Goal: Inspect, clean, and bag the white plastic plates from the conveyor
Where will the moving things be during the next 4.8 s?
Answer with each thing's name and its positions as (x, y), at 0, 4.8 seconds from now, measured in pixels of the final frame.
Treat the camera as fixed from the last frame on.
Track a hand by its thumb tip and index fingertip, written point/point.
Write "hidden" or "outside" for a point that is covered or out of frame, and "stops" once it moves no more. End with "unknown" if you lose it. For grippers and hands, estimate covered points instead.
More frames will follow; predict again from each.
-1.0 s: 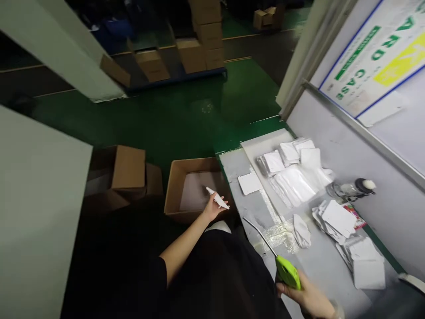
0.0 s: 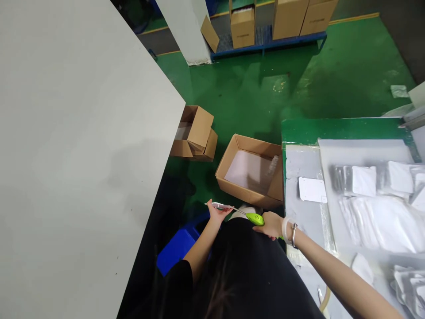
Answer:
left hand: (212, 200)/(221, 202) (220, 217)/(220, 196)

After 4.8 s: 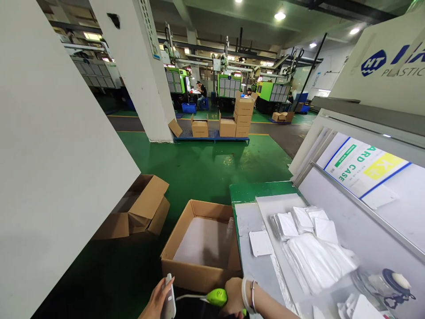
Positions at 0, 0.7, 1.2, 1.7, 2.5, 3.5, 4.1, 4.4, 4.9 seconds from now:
white plastic plate: (169, 299) (184, 280) (285, 254) (353, 315) outside outside (321, 269) (334, 296) (332, 300)
green air blow gun: hidden (257, 277) (315, 314) (334, 315) stops
white wiping cloth: (321, 314) (321, 314) (321, 314) (321, 314) (321, 314) (321, 314) outside (329, 318) (333, 300)
left hand: outside/(171, 280) (190, 287)/(189, 254) (276, 238)/(293, 244) (337, 284)/(347, 288) (374, 303)/outside (372, 303)/outside (318, 255)/(309, 254) (325, 276)/(312, 272) (334, 300)/(328, 295)

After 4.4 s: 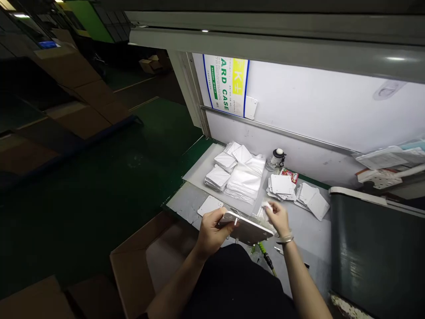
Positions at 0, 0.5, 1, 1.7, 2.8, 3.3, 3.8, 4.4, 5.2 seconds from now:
white plastic plate: (248, 229) (246, 236) (240, 240) (241, 256) (243, 268) (247, 270) (248, 274) (254, 281) (254, 265)
white wiping cloth: (264, 213) (248, 227) (255, 238) (301, 257) (267, 268) (262, 267) (271, 274) (267, 277) (272, 260)
left hand: (237, 221)/(229, 227) (247, 236)/(243, 236) (240, 239)/(231, 245) (232, 253)/(226, 251) (233, 265)/(233, 261) (243, 268)/(241, 266) (241, 273)/(240, 269) (253, 281)/(248, 278) (247, 262)/(241, 263)
right hand: (266, 207)/(265, 208) (262, 242)/(254, 240) (270, 260)/(262, 260) (307, 278)/(305, 277) (269, 284)/(268, 287) (255, 280)/(257, 285) (273, 294)/(274, 296) (266, 298)/(268, 300) (273, 284)/(281, 288)

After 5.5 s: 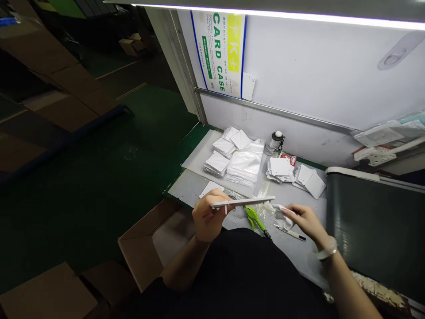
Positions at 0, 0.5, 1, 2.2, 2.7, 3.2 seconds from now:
white plastic plate: (243, 202) (269, 211) (303, 203) hidden hidden (289, 210)
white wiping cloth: (283, 215) hidden hidden (275, 208) stops
clear plastic bag: hidden hidden hidden (247, 161) (245, 163) (250, 175)
left hand: (230, 205)/(228, 207) (267, 231)/(265, 231) (276, 226)/(282, 225) (253, 158)/(251, 155) (250, 157)/(248, 156) (259, 190)/(259, 189)
right hand: (283, 212)/(283, 216) (315, 217)/(291, 196) (321, 220)/(330, 203) unknown

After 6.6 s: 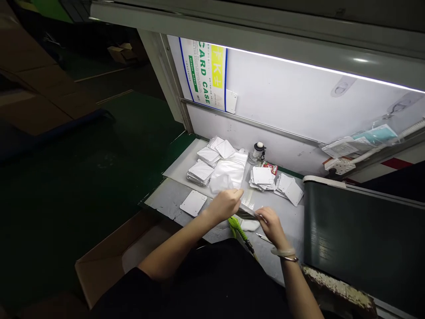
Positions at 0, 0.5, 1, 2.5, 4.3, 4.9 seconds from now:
white plastic plate: (246, 211) (255, 212) (247, 207) (245, 209) hidden hidden
white plastic plate: (193, 203) (193, 203) (193, 203) (193, 203) (172, 244) outside
green air blow gun: (236, 227) (236, 227) (236, 227) (236, 227) (234, 226) (188, 285)
clear plastic bag: (234, 197) (244, 207) (240, 208) (242, 208) hidden hidden
left hand: (238, 200)/(241, 200) (235, 196)/(230, 197) (223, 202)/(223, 203) (249, 226)/(265, 226) (183, 254)/(167, 235) outside
right hand: (256, 213)/(254, 216) (268, 210)/(267, 213) (256, 209)/(255, 209) (250, 218)/(248, 212) (227, 233)/(231, 236) (196, 298)/(200, 285)

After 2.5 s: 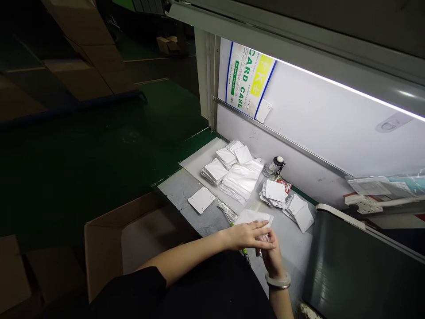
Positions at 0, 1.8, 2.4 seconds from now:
white plastic plate: (202, 199) (174, 236) outside
green air blow gun: (245, 253) (233, 235) (167, 294)
left hand: (258, 243)/(275, 248) (181, 248)/(172, 225) outside
right hand: (259, 234)/(258, 227) (230, 242)/(232, 245) (188, 299)/(193, 287)

